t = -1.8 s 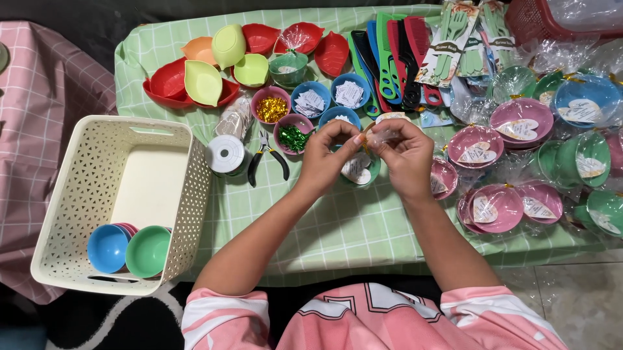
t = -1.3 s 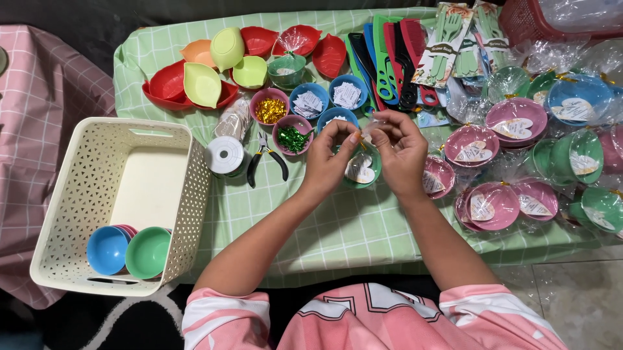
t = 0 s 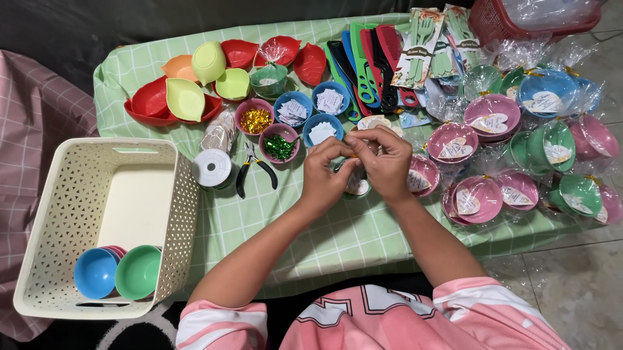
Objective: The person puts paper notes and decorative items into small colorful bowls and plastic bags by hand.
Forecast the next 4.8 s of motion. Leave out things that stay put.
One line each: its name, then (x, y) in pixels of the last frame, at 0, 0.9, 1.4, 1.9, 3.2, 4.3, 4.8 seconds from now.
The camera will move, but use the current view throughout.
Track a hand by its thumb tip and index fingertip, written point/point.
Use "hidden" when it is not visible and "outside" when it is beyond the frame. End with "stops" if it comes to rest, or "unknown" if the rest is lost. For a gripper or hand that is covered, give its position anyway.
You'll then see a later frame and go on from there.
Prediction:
green bowl wrapped in clear plastic: (354, 180) (348, 172) (345, 175) (314, 147) (484, 39) (468, 47) (468, 47)
left hand: (357, 159)/(356, 158) (342, 139)/(342, 139) (340, 143)/(334, 149) (299, 121)/(296, 130) (336, 145)/(332, 141) stops
right hand: (343, 138)/(348, 133) (349, 134)/(355, 117) (361, 128)/(358, 108) (314, 179)/(323, 152) (495, 67)/(498, 56) outside unknown

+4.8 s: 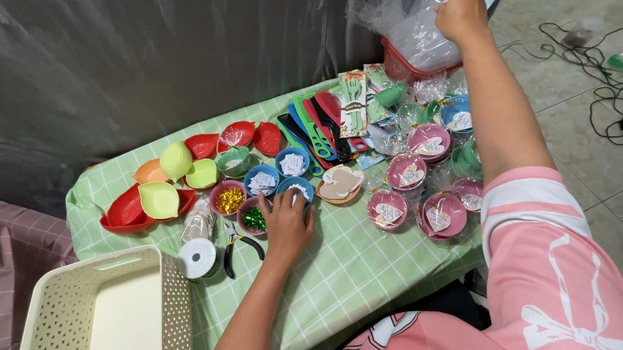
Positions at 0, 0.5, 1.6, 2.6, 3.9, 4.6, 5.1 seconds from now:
clear plastic bag: hidden (439, 35) (421, 39) (396, 88) (297, 206) (307, 229) (304, 234)
left hand: (310, 208)/(304, 203) (311, 206)/(304, 203) (312, 209)/(304, 199) (318, 206)/(307, 191) (274, 194)/(251, 178) (282, 207)/(275, 178) (294, 211)/(286, 200)

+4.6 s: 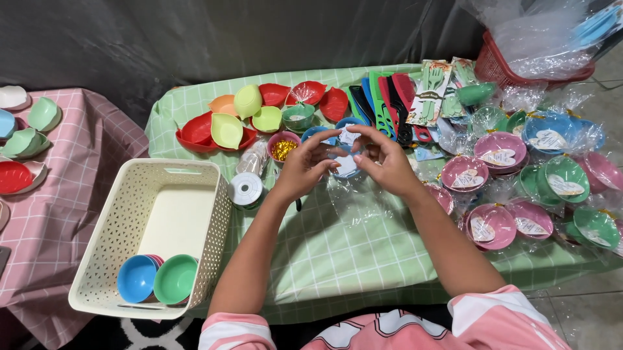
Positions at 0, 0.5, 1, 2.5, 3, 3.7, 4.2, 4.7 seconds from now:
clear plastic bag: (354, 190) (348, 195) (366, 184) (360, 203) (359, 204) (361, 193) (361, 198) (343, 186)
small green bowl: (176, 279) (176, 279) (176, 279) (340, 144) (354, 139) (354, 148) (357, 148) (333, 135)
left hand: (337, 163)/(341, 133) (346, 171)/(342, 158) (260, 214)/(258, 197) (316, 130)/(328, 114) (331, 141)/(328, 116) (336, 148)/(338, 131) (341, 160)/(337, 132) (314, 145)/(315, 125)
right hand: (355, 158)/(350, 130) (355, 158)/(355, 157) (374, 139)/(373, 150) (365, 159)/(366, 161) (358, 165)/(358, 166) (366, 152)/(364, 150) (369, 147)/(368, 143) (385, 161)/(382, 148)

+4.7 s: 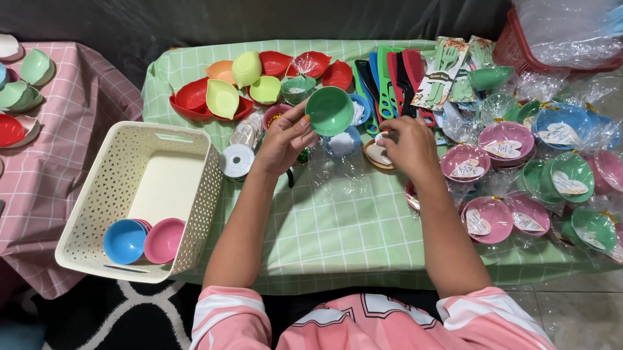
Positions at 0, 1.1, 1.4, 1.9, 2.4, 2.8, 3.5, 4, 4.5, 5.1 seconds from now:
clear plastic bag: (337, 165) (342, 185) (348, 188) (352, 192) (352, 190) (352, 188) (356, 188) (358, 190) (357, 191) (352, 193)
small green bowl: (329, 111) (346, 128) (353, 135) (358, 141) (357, 136) (355, 132) (352, 137) (353, 141) (352, 147) (348, 159)
heart-shaped paper note: (382, 150) (400, 116) (387, 113) (360, 131) (353, 133) (356, 129) (354, 134) (353, 139) (352, 143) (348, 155)
left hand: (309, 120)/(313, 99) (327, 132)/(331, 109) (334, 138)/(339, 117) (342, 144)/(348, 122) (340, 139)/(345, 118) (336, 136)/(342, 117) (335, 134)/(342, 112) (334, 136)/(340, 121) (333, 136)/(332, 134) (331, 137)/(327, 138)
right hand: (384, 143)/(382, 129) (398, 125)/(411, 135) (392, 121)/(389, 116) (368, 127)/(372, 126) (362, 129)/(361, 123) (380, 122)/(371, 106) (374, 129)/(365, 114) (371, 128)/(362, 116) (368, 133)/(364, 123) (368, 135)/(373, 139)

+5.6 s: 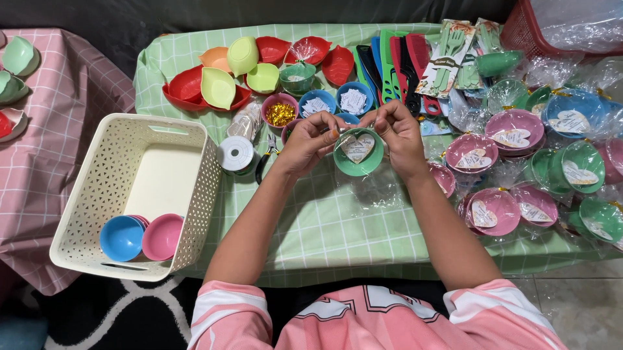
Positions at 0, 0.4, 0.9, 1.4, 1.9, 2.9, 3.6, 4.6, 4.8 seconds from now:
clear plastic bag: (368, 180) (365, 181) (351, 176) (336, 172) (327, 170) (334, 150) (349, 128) (356, 122) (346, 125)
small green bowl: (358, 152) (355, 155) (348, 161) (337, 174) (324, 179) (331, 158) (337, 137) stops
heart-shaped paper note: (357, 147) (355, 151) (347, 155) (337, 169) (325, 174) (332, 155) (339, 136) (340, 134) (336, 129)
left hand: (342, 130)/(335, 131) (343, 130)/(337, 131) (339, 122)/(333, 123) (337, 120)/(331, 122) (337, 121)/(330, 122) (341, 126)/(322, 95) (347, 147)/(333, 99) (355, 146)/(334, 103) (360, 150)/(324, 97)
right hand: (377, 117)/(378, 122) (374, 121)/(375, 125) (362, 133)/(355, 122) (342, 152)/(353, 141) (334, 165)/(342, 150) (346, 144)/(357, 139) (376, 117)/(390, 113) (404, 105)/(410, 95) (355, 134)/(369, 95)

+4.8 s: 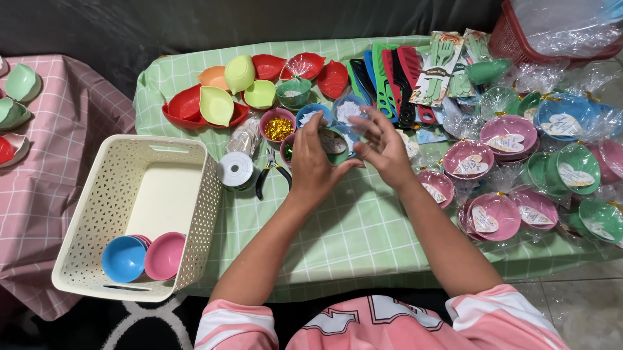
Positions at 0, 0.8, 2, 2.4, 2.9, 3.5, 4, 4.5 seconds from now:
clear plastic bag: (343, 138) (342, 143) (342, 162) (339, 161) (345, 159) (348, 157) (346, 153) (345, 152)
small green bowl: (335, 146) (342, 154) (342, 182) (337, 178) (343, 173) (346, 173) (346, 175) hidden
heart-shaped paper note: (333, 142) (348, 151) (341, 175) hidden hidden hidden hidden hidden
left hand: (358, 161)/(321, 112) (351, 142)/(347, 133) (347, 140)/(345, 139) (332, 130)/(334, 129) (348, 142)/(345, 135) (351, 145)/(348, 142) (345, 142)/(345, 140) (345, 145)/(341, 137)
right hand: (353, 146)/(365, 108) (356, 135)/(344, 134) (345, 153)/(342, 165) (341, 154)/(337, 163) (356, 144)/(351, 152) (357, 145)/(354, 155) (350, 150)/(350, 156) (345, 155)/(351, 161)

